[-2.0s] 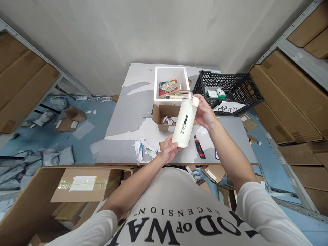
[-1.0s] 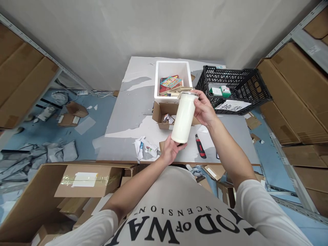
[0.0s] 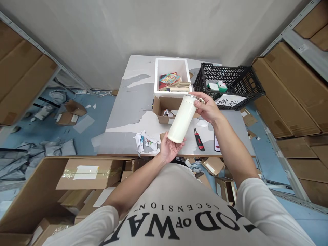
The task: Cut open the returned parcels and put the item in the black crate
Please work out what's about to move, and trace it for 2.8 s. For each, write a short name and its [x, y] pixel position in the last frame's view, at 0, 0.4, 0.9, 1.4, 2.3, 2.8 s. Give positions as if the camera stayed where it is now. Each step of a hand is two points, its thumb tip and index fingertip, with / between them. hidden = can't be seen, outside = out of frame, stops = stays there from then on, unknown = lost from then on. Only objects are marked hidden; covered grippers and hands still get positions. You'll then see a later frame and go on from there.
cream thermos bottle: [182, 118] [188, 113] [181, 127] [176, 136] [173, 136] [174, 135]
small green and white product box: [164, 138] [174, 138] stops
left hand: [168, 131]/[181, 133] [167, 137]/[168, 136] [173, 142]/[176, 142] [172, 143]/[174, 144] [171, 143]/[172, 144] [173, 151]/[172, 148]
right hand: [195, 102]/[190, 95] [201, 102]/[198, 92] [188, 129]/[187, 121] [179, 140]/[175, 137] [178, 138]/[176, 140] [181, 137]/[176, 138]

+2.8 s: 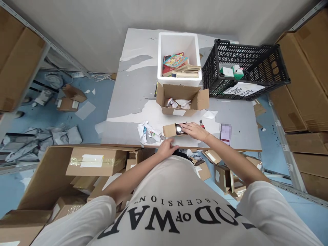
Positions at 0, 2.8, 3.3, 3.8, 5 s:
small green and white product box: [177, 130] hidden [248, 74] stops
brown cardboard parcel with white label: [180, 100] [180, 100] [180, 100] [182, 87] [183, 126]
crumpled white paper: [149, 133] [153, 130] [150, 124] [161, 116] [163, 135]
left hand: [178, 145]/[176, 142] [158, 139]/[149, 131] [154, 129]/[151, 125] [163, 117]/[161, 110] [162, 135]/[157, 125]

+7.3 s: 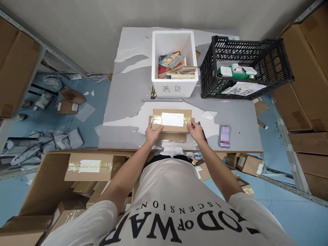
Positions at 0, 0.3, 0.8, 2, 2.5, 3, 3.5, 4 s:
crumpled white paper: [172, 149] [172, 149] [172, 149] [172, 149] [172, 149] [172, 149] [167, 149] [200, 138]
red and black utility knife: [202, 132] [200, 129] [180, 110] [191, 118] [207, 121] [211, 129] [208, 136] [208, 136]
right hand: [189, 124]/[189, 121] [198, 136]/[204, 129] [189, 119]/[185, 107] [198, 120]/[188, 119] [220, 123]/[206, 120] [210, 137]/[213, 130] [176, 158]/[170, 149] [196, 143]/[195, 138]

